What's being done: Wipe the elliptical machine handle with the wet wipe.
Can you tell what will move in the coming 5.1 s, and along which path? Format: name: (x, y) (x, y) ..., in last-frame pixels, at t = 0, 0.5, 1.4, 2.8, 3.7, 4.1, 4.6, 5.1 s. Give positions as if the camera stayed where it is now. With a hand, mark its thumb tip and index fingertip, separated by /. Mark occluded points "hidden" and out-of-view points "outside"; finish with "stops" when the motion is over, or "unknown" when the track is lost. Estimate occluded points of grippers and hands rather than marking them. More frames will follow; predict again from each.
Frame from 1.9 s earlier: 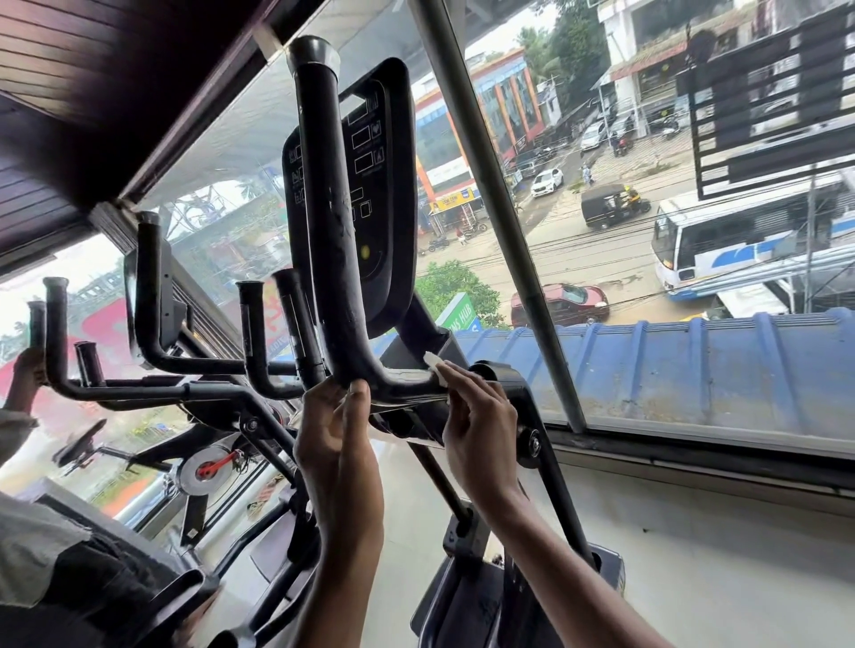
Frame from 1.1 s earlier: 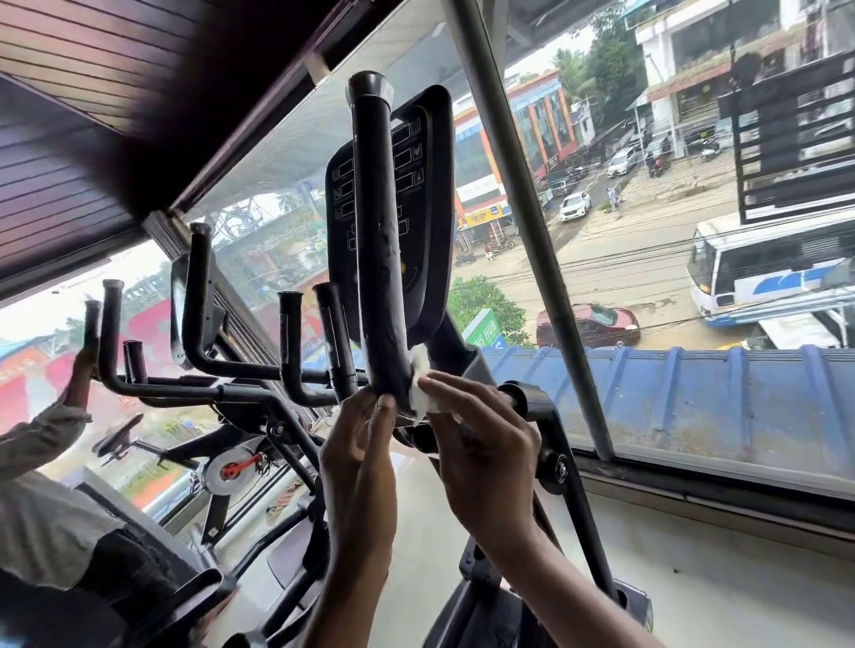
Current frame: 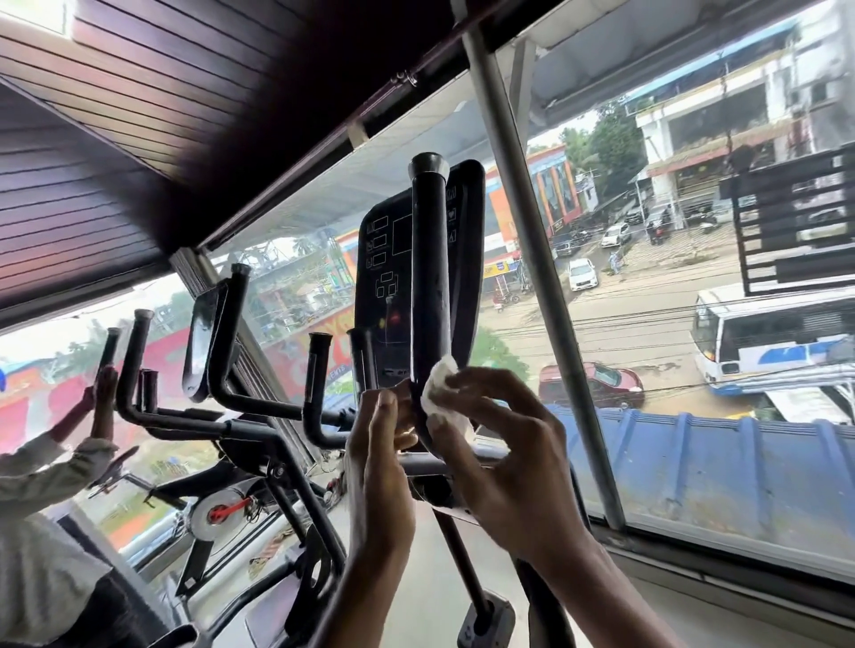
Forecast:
white wet wipe: (441, 390) (442, 324) (447, 285) (451, 177) (453, 335) (474, 423) (458, 418) (501, 432)
left hand: (388, 393)/(421, 396) (383, 387)/(420, 385) (421, 353)/(419, 325) (426, 310)/(415, 275) (424, 380)/(422, 343) (448, 429)/(438, 390) (464, 445)/(432, 397) (476, 460)/(448, 429)
right hand: (444, 414)/(436, 398) (444, 342)/(444, 337) (451, 295)/(449, 295) (451, 173)/(447, 186) (457, 358)/(451, 349) (491, 443)/(477, 424) (483, 442)/(466, 430) (521, 455)/(508, 433)

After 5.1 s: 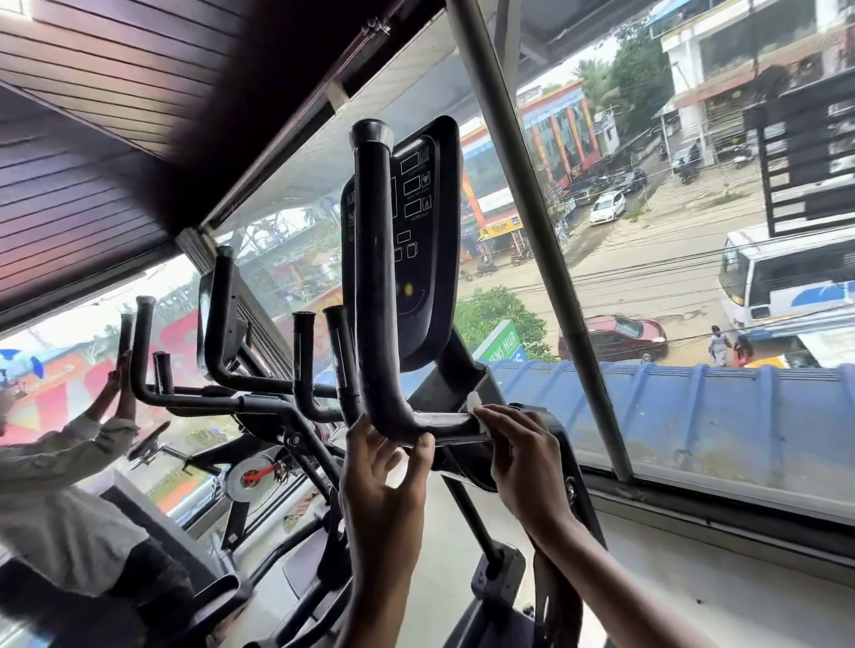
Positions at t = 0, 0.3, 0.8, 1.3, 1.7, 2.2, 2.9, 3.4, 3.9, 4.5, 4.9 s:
white wet wipe: (473, 405) (501, 406) (418, 412) (365, 382) (345, 371) (360, 403) (398, 463) (391, 543) (408, 507) (421, 488) (445, 494)
left hand: (429, 441)/(401, 411) (436, 441)/(410, 420) (391, 436)/(409, 414) (339, 414)/(372, 387) (313, 411)/(360, 395) (332, 402)/(357, 402) (367, 443)/(371, 426) (389, 543)/(387, 539) (398, 509)/(400, 503) (422, 481)/(423, 490) (433, 491)/(442, 486)
right hand: (493, 426)/(479, 406) (523, 437)/(503, 409) (439, 423)/(426, 407) (377, 396)/(373, 385) (343, 369)/(348, 366) (378, 421)/(362, 403) (412, 478)/(404, 477) (393, 539)/(404, 526) (428, 498)/(422, 502) (422, 498)/(443, 488) (467, 484)/(460, 492)

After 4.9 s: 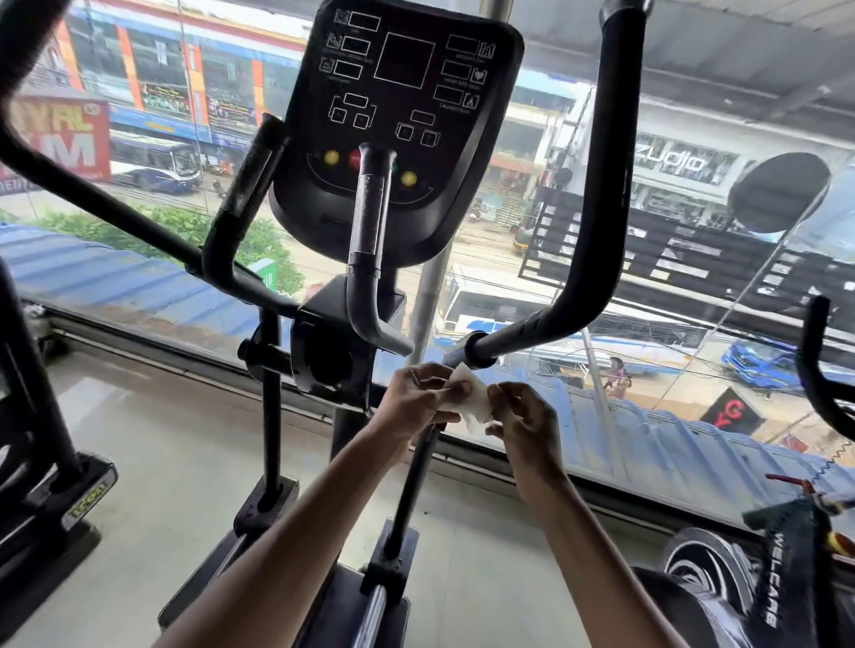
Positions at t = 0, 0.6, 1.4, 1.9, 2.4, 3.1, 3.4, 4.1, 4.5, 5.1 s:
white wet wipe: (469, 395) (448, 327) (484, 337) (480, 338) (487, 336) (508, 330) (527, 318) (545, 311) (542, 313) (551, 307)
left hand: (467, 390)/(462, 389) (449, 325)/(451, 316) (486, 363)/(487, 326) (480, 352)/(485, 325) (487, 354)/(485, 320) (495, 369)/(500, 318) (504, 367)/(520, 312) (523, 364)/(535, 305) (525, 361)/(535, 307) (520, 347)/(533, 301)
right hand: (493, 389)/(489, 395) (537, 355)/(564, 332) (523, 348)/(535, 337) (532, 351)/(543, 347) (530, 353)/(539, 343) (529, 354)/(538, 347) (534, 365)/(538, 349) (537, 370)/(536, 347) (541, 374)/(536, 349) (553, 354)/(555, 321)

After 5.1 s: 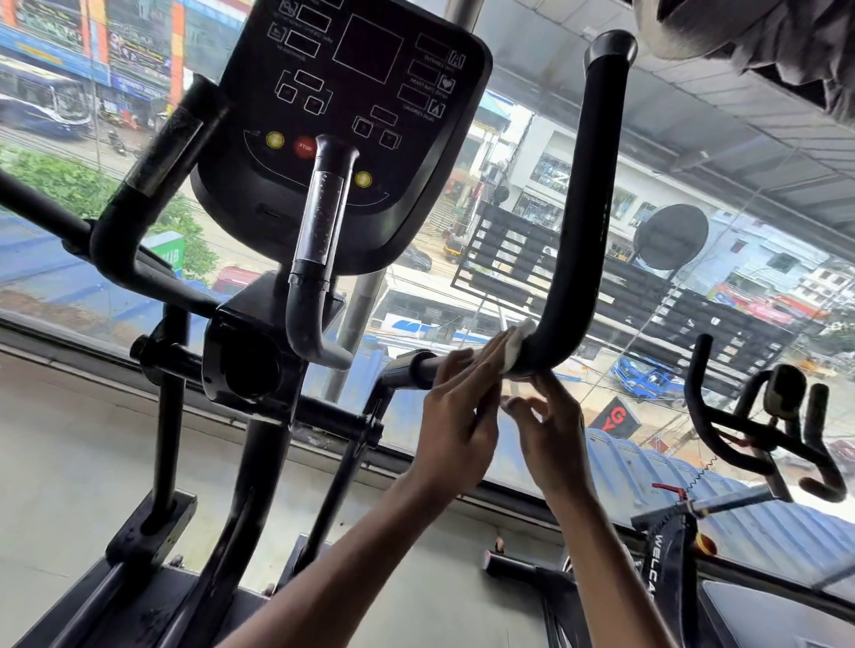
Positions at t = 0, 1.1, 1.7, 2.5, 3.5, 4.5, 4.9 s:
white wet wipe: (516, 343) (557, 281) (562, 306) (584, 211) (589, 200) (607, 94) (608, 54)
left hand: (480, 381)/(498, 335) (545, 285)/(550, 292) (549, 322)/(555, 314) (591, 217)/(585, 213) (596, 210)/(585, 211) (613, 105)/(598, 107) (618, 54)/(603, 62)
right hand: (515, 394)/(515, 355) (548, 356)/(562, 316) (551, 358)/(576, 319) (547, 361)/(564, 320) (562, 345)/(576, 316) (590, 317)/(586, 307) (583, 319)/(588, 307)

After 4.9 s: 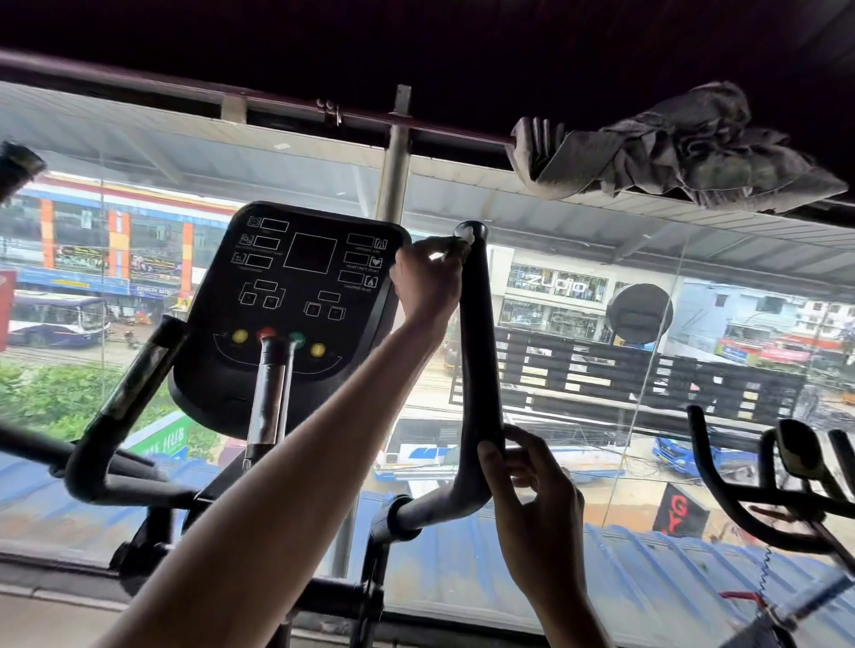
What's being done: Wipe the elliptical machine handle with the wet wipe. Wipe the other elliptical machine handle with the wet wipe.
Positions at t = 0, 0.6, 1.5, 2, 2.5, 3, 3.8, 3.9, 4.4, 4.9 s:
white wet wipe: (462, 240) (486, 360) (468, 448) (430, 521) (411, 523) (403, 572) outside outside hidden hidden
left hand: (468, 240)/(462, 244) (473, 365)/(481, 352) (456, 478)/(457, 463) (429, 541)/(433, 528) (410, 533)/(414, 520) (407, 572)/(407, 564) outside outside unknown
right hand: (488, 453)/(491, 439) (494, 454)/(493, 438) (520, 472)/(493, 431) (507, 499)/(477, 475) (506, 496)/(476, 488) (482, 517)/(464, 515) outside outside unknown

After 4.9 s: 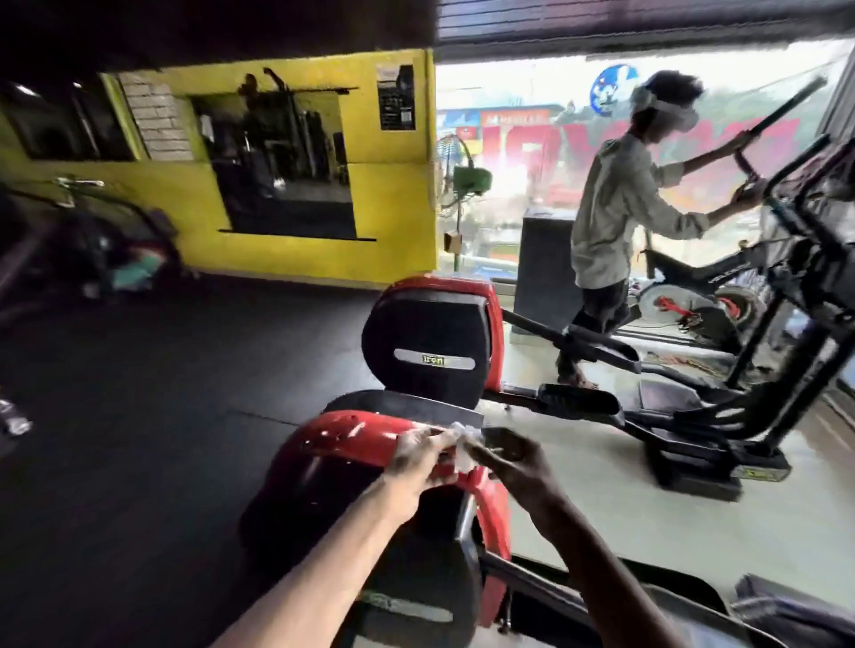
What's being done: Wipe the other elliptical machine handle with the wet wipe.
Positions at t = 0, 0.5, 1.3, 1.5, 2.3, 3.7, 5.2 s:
white wet wipe: (464, 445) (244, 400) (151, 329) (135, 311) (254, 258) (501, 252) outside
left hand: (451, 438)/(452, 440) (234, 400)/(235, 396) (144, 325)/(146, 325) (129, 309)/(132, 311) (253, 251)/(253, 254) (497, 246)/(504, 251) outside
right hand: (455, 448)/(462, 448) (251, 394)/(254, 397) (154, 315)/(157, 323) (141, 299)/(139, 306) (253, 251)/(259, 254) (512, 246)/(509, 248) outside

